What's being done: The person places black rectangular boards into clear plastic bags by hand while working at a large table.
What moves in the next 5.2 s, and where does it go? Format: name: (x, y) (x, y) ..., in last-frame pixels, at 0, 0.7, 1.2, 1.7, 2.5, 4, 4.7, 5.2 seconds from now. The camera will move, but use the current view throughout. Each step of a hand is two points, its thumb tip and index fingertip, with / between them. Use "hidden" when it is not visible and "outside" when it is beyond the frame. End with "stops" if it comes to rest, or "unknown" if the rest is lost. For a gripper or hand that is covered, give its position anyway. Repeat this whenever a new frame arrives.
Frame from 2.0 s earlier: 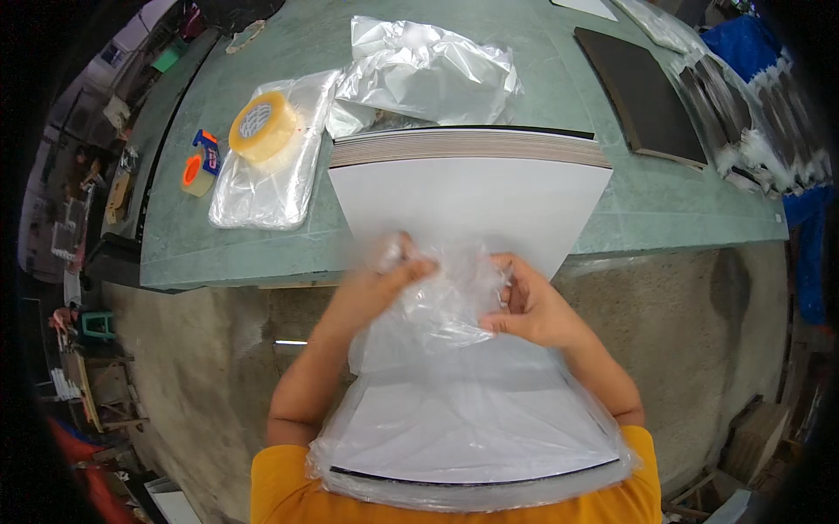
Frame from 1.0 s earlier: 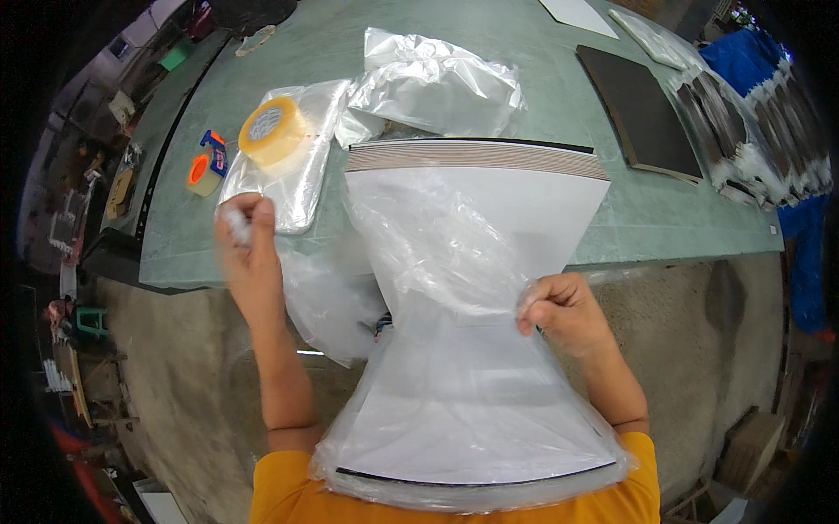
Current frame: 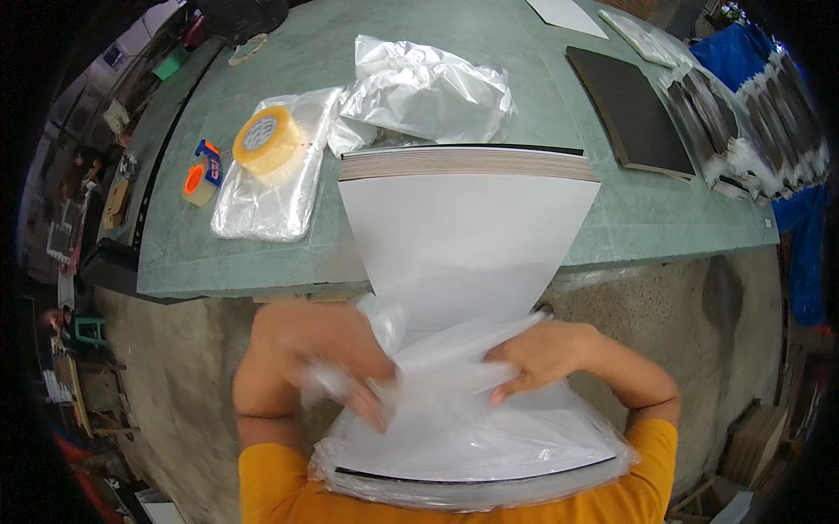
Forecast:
black and white rectangular board: (464, 249) (459, 262) (457, 316) (473, 409) stops
clear plastic bag: (439, 369) (440, 249) (456, 310) (473, 417) stops
clear plastic bag: hidden hidden hidden hidden (471, 252) (453, 305) (462, 313) (476, 306)
bunch of clear plastic bags: (374, 321) (329, 308) (319, 362) (338, 355) (431, 343) (394, 318) (423, 329) (412, 305)
left hand: (367, 380)/(392, 372) (311, 226)/(326, 172) (344, 317)/(364, 312) (378, 323)/(377, 313) (498, 296)/(482, 183) (390, 291)/(383, 280) (459, 303)/(457, 295) (425, 263)/(426, 240)
right hand: (505, 395)/(505, 363) (604, 219)/(596, 168) (550, 315)/(544, 306) (558, 308)/(555, 302) (482, 296)/(478, 280) (537, 302)/(527, 298) (484, 348)/(494, 285) (496, 307)/(501, 304)

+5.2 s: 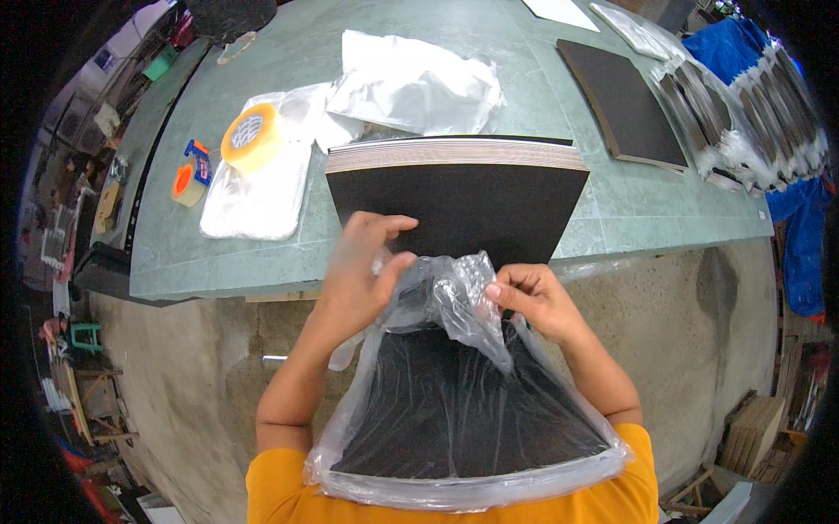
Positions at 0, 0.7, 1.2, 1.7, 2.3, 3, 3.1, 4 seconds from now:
black and white rectangular board: (461, 223) (461, 223) (461, 223) (461, 223) (461, 223) (460, 285) (463, 284) (459, 346)
clear plastic bag: (465, 301) (446, 271) (478, 236) (418, 352) (418, 229) (464, 266) (466, 264) (463, 343)
bunch of clear plastic bags: (400, 301) (324, 329) (329, 301) (419, 422) (325, 305) hidden hidden hidden
left hand: (412, 259)/(412, 235) (285, 235)/(285, 238) (459, 294)/(460, 289) (350, 389)/(385, 383) (280, 198)/(271, 166) (308, 279)/(343, 228) (314, 284)/(349, 236) (339, 329)/(355, 335)
right hand: (486, 301)/(491, 298) (547, 289)/(537, 297) (516, 263)/(495, 257) (498, 388)/(493, 368) (576, 243)/(563, 203) (606, 247)/(598, 201) (610, 243)/(610, 190) (548, 334)/(538, 327)

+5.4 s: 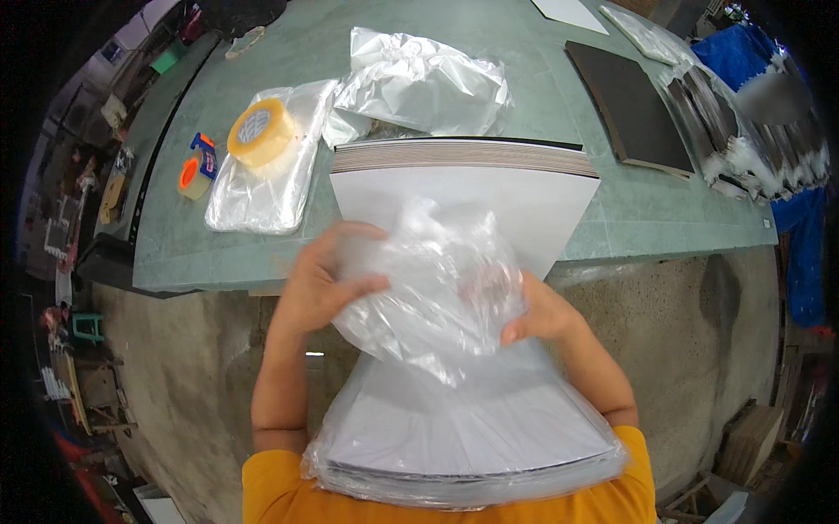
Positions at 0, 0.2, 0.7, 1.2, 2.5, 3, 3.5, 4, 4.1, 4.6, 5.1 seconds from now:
black and white rectangular board: (465, 210) (465, 210) (465, 210) (465, 210) (465, 210) (465, 210) (465, 210) (447, 272) (451, 287) (468, 326) (464, 401)
clear plastic bag: (433, 288) (442, 280) (458, 329) (475, 293) (470, 294) (437, 358) (513, 271) (454, 245) (455, 280) (467, 326) (464, 407)
clear plastic bag: hidden hidden hidden hidden (306, 302) (315, 304) (323, 306) (330, 308) (320, 324) (328, 326) (322, 303)
bunch of clear plastic bags: (400, 321) (388, 332) (372, 288) (350, 315) hidden hidden hidden hidden hidden hidden hidden
left hand: (385, 283)/(374, 230) (388, 301)/(382, 246) (449, 313)/(457, 286) (427, 306)/(433, 288) (464, 310)/(455, 296) (412, 371)/(419, 362) (374, 329)/(359, 325) (313, 252)/(336, 196) (313, 292)/(326, 234) (368, 334)/(371, 330) (434, 362)/(438, 360)
right hand: (490, 320)/(475, 288) (504, 263)/(503, 263) (485, 296)/(469, 298) (524, 278)/(505, 281) (515, 252)/(497, 245) (513, 391)/(508, 385) (608, 223)/(613, 203) (612, 259)/(606, 217) (623, 295)/(620, 258) (523, 327)/(521, 322) (482, 370)/(472, 351)

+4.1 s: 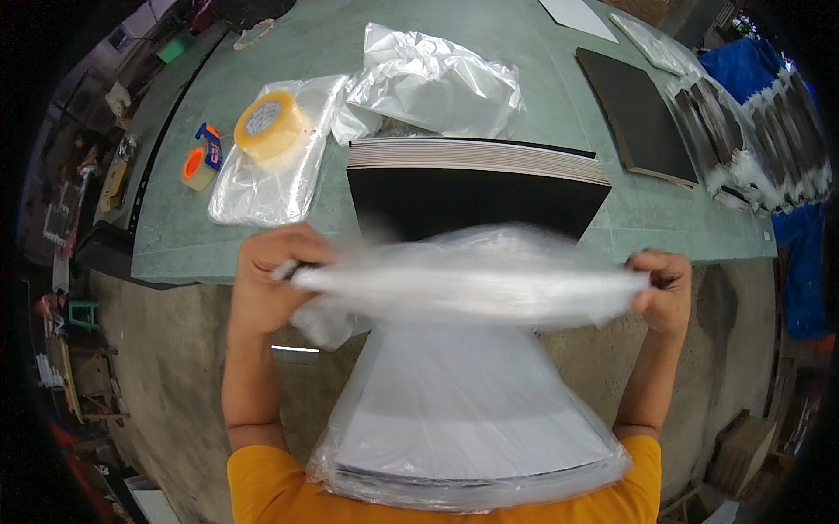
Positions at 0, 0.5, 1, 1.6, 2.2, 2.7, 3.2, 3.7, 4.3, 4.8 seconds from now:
black and white rectangular board: (465, 288) (469, 328) (465, 402) (473, 418) stops
black and white rectangular board: (475, 203) (475, 203) (475, 203) (475, 203) (475, 203) (475, 203) (475, 203) (475, 203) (473, 273) (488, 281)
clear plastic bag: (472, 282) (469, 328) (466, 408) (475, 425) stops
clear plastic bag: (328, 322) (329, 323) (325, 300) (441, 300) (480, 310) (507, 310) (498, 308) (457, 316) (482, 230) (487, 268)
left hand: (320, 289)/(337, 230) (369, 333)/(372, 329) (436, 362)/(440, 360) (444, 267)/(431, 196) (472, 306)/(450, 306) (492, 351)/(489, 330) (441, 307)/(451, 311) (383, 364)/(372, 350) (318, 223)/(355, 171) (329, 269)/(318, 198)
right hand: (629, 301)/(627, 265) (524, 330)/(522, 325) (484, 371)/(474, 352) (480, 350)/(469, 324) (528, 271)/(515, 282) (515, 322)/(512, 248) (502, 372)/(482, 367) (554, 322)/(549, 304) (626, 240)/(619, 193) (638, 272)/(641, 248)

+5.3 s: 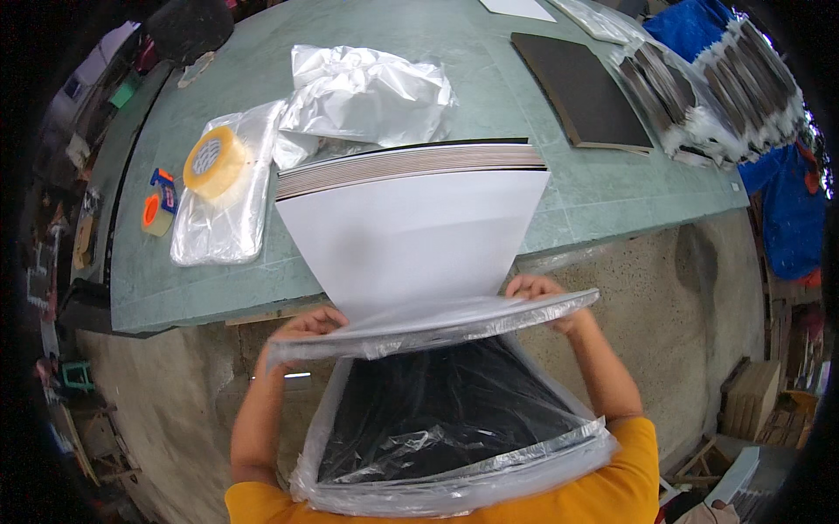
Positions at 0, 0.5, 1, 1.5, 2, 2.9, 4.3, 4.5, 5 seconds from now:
black and white rectangular board: (433, 330) (422, 397) (442, 406) (443, 384) (441, 382) (435, 411) stops
clear plastic bag: (433, 330) (429, 405) (444, 414) (443, 390) (442, 388) (436, 419) stops
bunch of clear plastic bags: hidden hidden hidden (374, 87) (315, 24) (405, 274) (334, 321) (275, 339) (336, 329)
clear plastic bag: hidden hidden hidden hidden hidden hidden (480, 272) (471, 296) (416, 277)
left hand: (327, 335)/(342, 317) (328, 442)/(362, 445) (322, 329)/(328, 323) (368, 99)/(369, 88) (271, 11)/(278, 14) (362, 248)/(361, 235) (260, 307)/(265, 300) (181, 318)/(177, 308) (331, 277)/(324, 278)
right hand: (524, 300)/(516, 293) (568, 356)/(539, 366) (446, 353)/(435, 340) (442, 350)/(432, 338) (441, 349)/(432, 339) (508, 258)/(443, 266) (566, 230)/(550, 231) (572, 256)/(564, 258) (505, 267)/(494, 285)

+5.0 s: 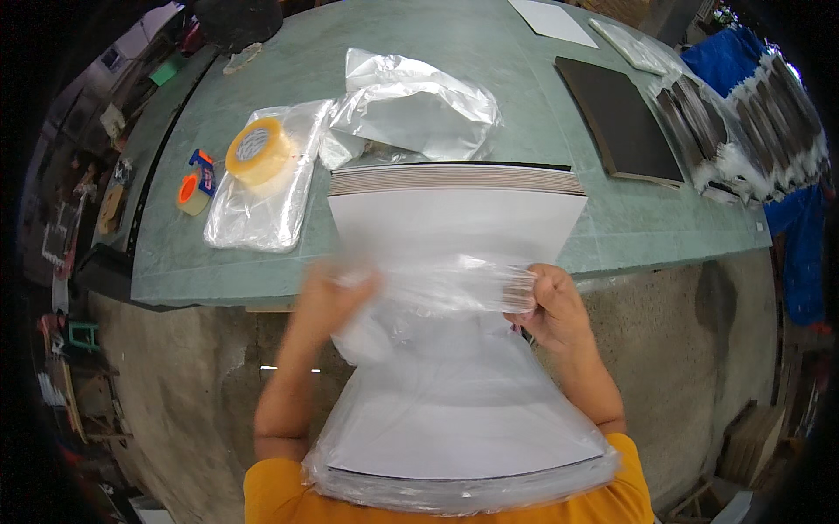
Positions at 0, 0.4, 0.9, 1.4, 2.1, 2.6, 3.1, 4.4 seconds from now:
black and white rectangular board: (452, 238) (452, 238) (452, 238) (452, 238) (452, 238) (439, 273) (454, 354) (459, 423)
bunch of clear plastic bags: (367, 327) (342, 293) (345, 371) (363, 324) (297, 306) (301, 322) (321, 366) (431, 284)
clear plastic bag: (452, 286) (539, 344) (493, 337) (508, 354) (442, 315) (441, 243) (457, 351) (460, 430)
left hand: (369, 277)/(361, 277) (474, 370)/(489, 342) (414, 316)/(430, 311) (418, 468)/(419, 454) (356, 359)/(348, 351) (300, 237)/(324, 181) (357, 346)/(365, 338) (401, 267)/(369, 182)
right hand: (538, 285)/(525, 301) (557, 333)/(547, 301) (543, 378)/(513, 376) (528, 327)/(520, 311) (558, 308)/(551, 299) (597, 243)/(574, 191) (544, 333)/(539, 331) (472, 323)/(472, 274)

